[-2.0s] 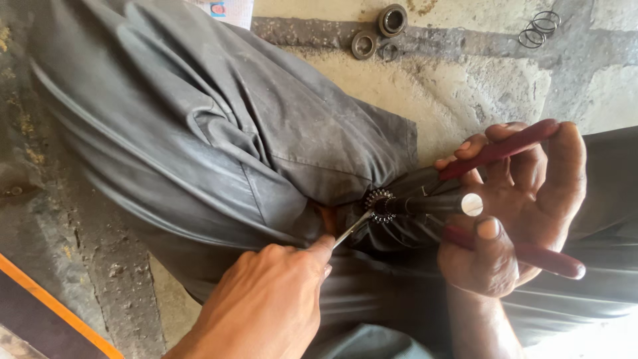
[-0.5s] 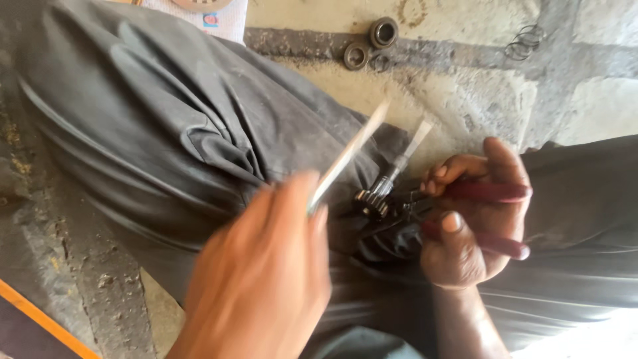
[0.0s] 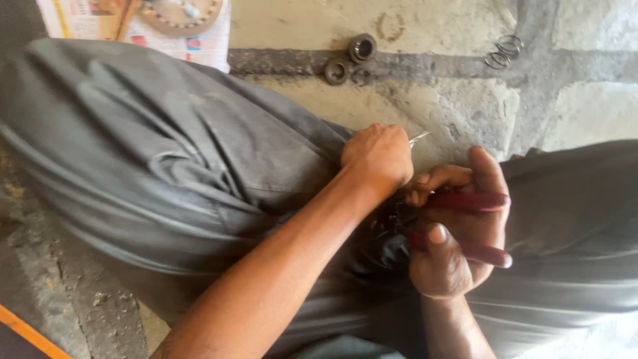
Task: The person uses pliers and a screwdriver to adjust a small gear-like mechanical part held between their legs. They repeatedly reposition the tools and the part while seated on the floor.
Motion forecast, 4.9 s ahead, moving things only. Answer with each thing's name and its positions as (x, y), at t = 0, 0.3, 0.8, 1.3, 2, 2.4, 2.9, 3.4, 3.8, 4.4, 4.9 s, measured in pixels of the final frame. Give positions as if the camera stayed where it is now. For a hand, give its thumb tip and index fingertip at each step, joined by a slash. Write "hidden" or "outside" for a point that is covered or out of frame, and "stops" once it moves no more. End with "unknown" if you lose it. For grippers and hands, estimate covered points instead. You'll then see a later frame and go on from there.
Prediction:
red-handled circlip pliers: (435, 200) (455, 189) (448, 181) (446, 173) (471, 178) (438, 175) (432, 157) (429, 165) (426, 162) (431, 150) (421, 155)
green-handled flat screwdriver: (411, 142) (395, 149) (325, 240) (367, 192) (383, 200) (359, 199) (363, 204) (361, 201) (364, 202) (371, 204) (374, 204)
metal shaft with small gear: (389, 167) (398, 160) (355, 235) (384, 200) (399, 215) (372, 218) (381, 219) (378, 212) (376, 216) (384, 222) (385, 222)
left hand: (397, 161)/(395, 153) (397, 182)/(374, 182) (368, 241)/(355, 223) (404, 212)/(382, 187) (413, 222)/(394, 207) (392, 218)/(372, 211) (401, 221)/(376, 215) (394, 222)/(371, 211) (394, 220)/(379, 208) (404, 223)/(384, 215) (401, 225)/(385, 212)
right hand: (434, 229)/(475, 160) (514, 234)/(554, 157) (517, 221)/(558, 134) (509, 202)/(539, 128) (550, 214)/(577, 141) (501, 198)/(523, 127) (489, 168)/(508, 107) (489, 182)/(498, 108) (485, 173)/(493, 104) (481, 153)/(481, 115) (460, 158)/(464, 123)

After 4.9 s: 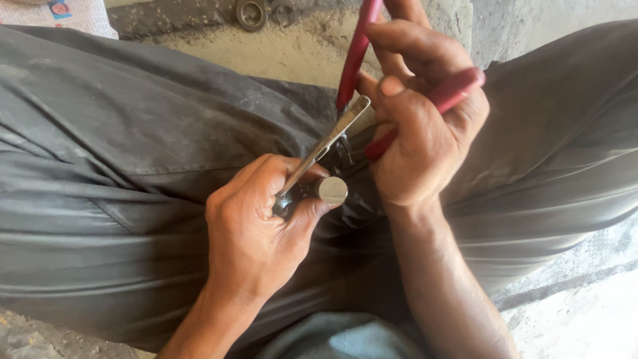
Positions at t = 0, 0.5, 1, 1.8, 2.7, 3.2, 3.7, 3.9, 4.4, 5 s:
red-handled circlip pliers: (344, 99) (342, 100) (366, 107) (360, 119) (338, 128) (335, 145) (329, 147) (326, 147) (324, 143) (315, 140)
green-handled flat screwdriver: (301, 172) (304, 176) (300, 175) (301, 175) (294, 183) (286, 256) (282, 245) (273, 242) (260, 226) (267, 251)
metal shaft with small gear: (324, 190) (327, 198) (317, 194) (328, 195) (325, 184) (306, 207) (304, 207) (303, 207) (286, 219) (297, 210)
left hand: (339, 191)/(315, 179) (328, 201)/(317, 177) (333, 197)/(313, 174) (323, 196)/(313, 173) (321, 200)/(306, 173) (292, 297)/(283, 237) (257, 298)/(265, 241) (246, 297)/(255, 242) (236, 267)/(237, 271) (256, 278)/(261, 250)
right hand: (392, 93)/(388, 44) (395, 67)/(384, 37) (430, 102)/(442, 51) (394, 163)/(436, 129) (351, 176)/(430, 61) (349, 194)/(436, 76) (348, 195)/(437, 76) (344, 198)/(434, 81) (346, 192)/(430, 56) (347, 188)/(409, 53)

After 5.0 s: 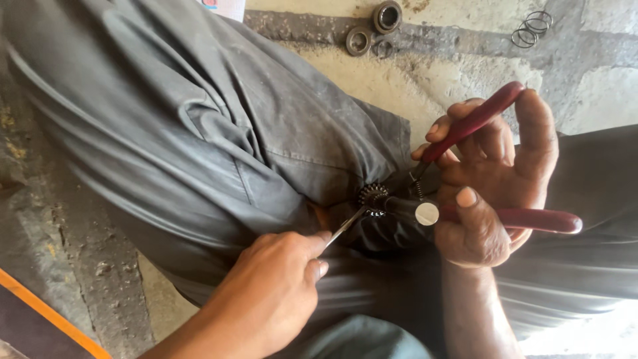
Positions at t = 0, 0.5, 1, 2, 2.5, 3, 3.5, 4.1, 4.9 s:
red-handled circlip pliers: (434, 153) (428, 153) (455, 170) (501, 144) (463, 145) (456, 144) (452, 142) (464, 146) (469, 147)
green-handled flat screwdriver: (330, 240) (332, 235) (337, 260) (417, 179) (454, 168) (469, 175) (466, 175) (465, 170) (479, 197)
metal shaft with small gear: (399, 205) (395, 208) (384, 200) (415, 198) (437, 191) (445, 199) (443, 198) (447, 193) (460, 215)
left hand: (319, 261)/(321, 239) (325, 257)/(321, 262) (343, 265)/(342, 241) (426, 212)/(422, 187) (454, 208)/(455, 190) (461, 219)/(461, 203) (456, 217)/(458, 202) (463, 216)/(464, 190) (467, 231)/(474, 206)
right hand: (464, 194)/(532, 106) (455, 194)/(525, 95) (473, 174)/(517, 112) (562, 198)/(628, 102) (501, 180)/(533, 93) (491, 161)/(531, 91) (467, 157)/(501, 108) (497, 178)/(531, 109) (503, 171)/(534, 119)

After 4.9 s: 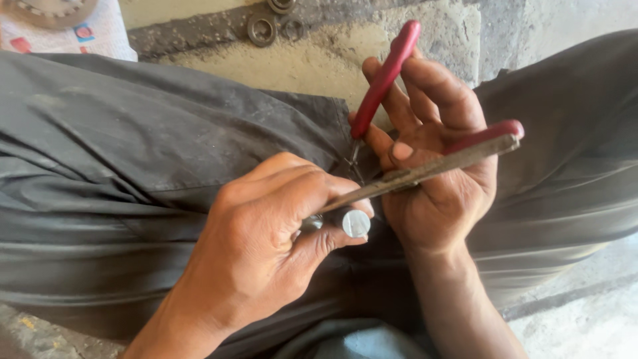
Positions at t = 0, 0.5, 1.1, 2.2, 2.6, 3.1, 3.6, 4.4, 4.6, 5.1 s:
red-handled circlip pliers: (360, 128) (363, 120) (350, 120) (364, 138) (368, 222) (423, 202) (382, 231) (378, 219) (370, 220) (360, 229)
green-handled flat screwdriver: (364, 192) (368, 192) (370, 194) (362, 192) (341, 313) (299, 250) (331, 197) (351, 211) (361, 212) (334, 214)
metal shaft with small gear: (346, 219) (347, 221) (346, 221) (335, 218) (291, 314) (249, 281) (263, 251) (279, 260) (293, 262) (303, 269)
left hand: (363, 233)/(355, 207) (364, 233)/(356, 208) (361, 234)/(355, 208) (352, 231)/(349, 210) (316, 304)/(324, 272) (289, 249)/(304, 211) (292, 225)/(315, 183) (322, 236)/(318, 219) (325, 252)/(329, 212) (366, 268)/(325, 230)
right hand: (401, 146)/(424, 73) (406, 129)/(429, 59) (392, 109)/(411, 46) (421, 145)/(434, 88) (415, 201)/(376, 111) (445, 196)/(364, 143) (394, 255)/(364, 180) (393, 214)/(387, 152) (376, 191)/(375, 133) (402, 153)/(328, 147)

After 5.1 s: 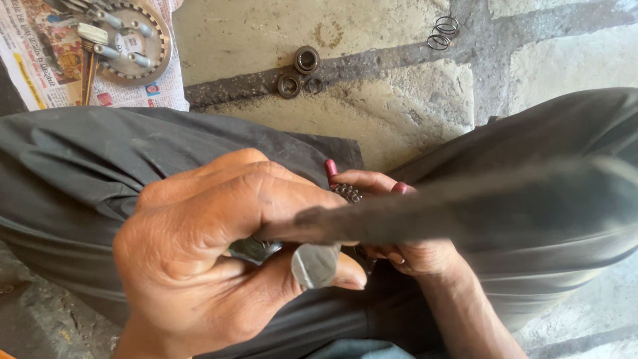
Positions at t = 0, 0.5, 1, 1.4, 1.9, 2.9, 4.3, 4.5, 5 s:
red-handled circlip pliers: (369, 249) (374, 237) (379, 224) (383, 215) (390, 207) (382, 152) (393, 169) (387, 161) (380, 156)
green-handled flat screwdriver: (339, 223) (395, 162) (371, 168) (324, 199) (321, 212) (334, 196) (324, 194) stops
metal shaft with small gear: (319, 257) (393, 197) (377, 219) (339, 229) (344, 228) (353, 210) (347, 208) stops
left hand: (360, 260)/(333, 232) (396, 241)/(400, 198) (379, 231)/(372, 200) (345, 232)/(331, 208) (358, 226)/(340, 211) (367, 215)/(351, 199) (359, 213)/(344, 201) stops
right hand: (402, 186)/(343, 180) (382, 203)/(368, 182) (376, 198)/(351, 179) (407, 200)/(391, 161) (411, 212)/(398, 170) (410, 163)/(427, 104) (426, 196)/(447, 159) (421, 182)/(444, 140) (410, 173)/(428, 124)

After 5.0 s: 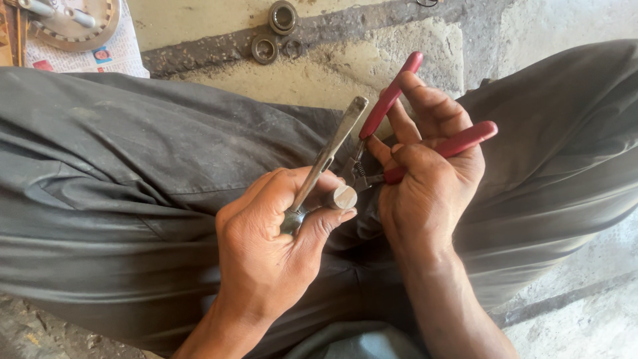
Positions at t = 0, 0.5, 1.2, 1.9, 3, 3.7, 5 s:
red-handled circlip pliers: (368, 132) (367, 132) (381, 130) (346, 130) (354, 142) (352, 126) (360, 121)
green-handled flat screwdriver: (311, 181) (312, 179) (323, 187) (326, 188) (326, 189) (327, 190) (318, 194)
metal shaft with small gear: (337, 198) (338, 198) (346, 206) (343, 209) (343, 209) (347, 212) (343, 215)
left hand: (351, 203)/(336, 186) (353, 199)/(335, 185) (360, 207)/(340, 189) (357, 212)/(337, 188) (357, 211)/(334, 186) (361, 215)/(339, 189) (354, 216)/(334, 192)
right hand: (401, 150)/(422, 94) (399, 146)/(416, 90) (383, 150)/(402, 153) (390, 138)/(403, 89) (375, 169)/(417, 123) (395, 106)/(413, 77) (378, 89)/(392, 70)

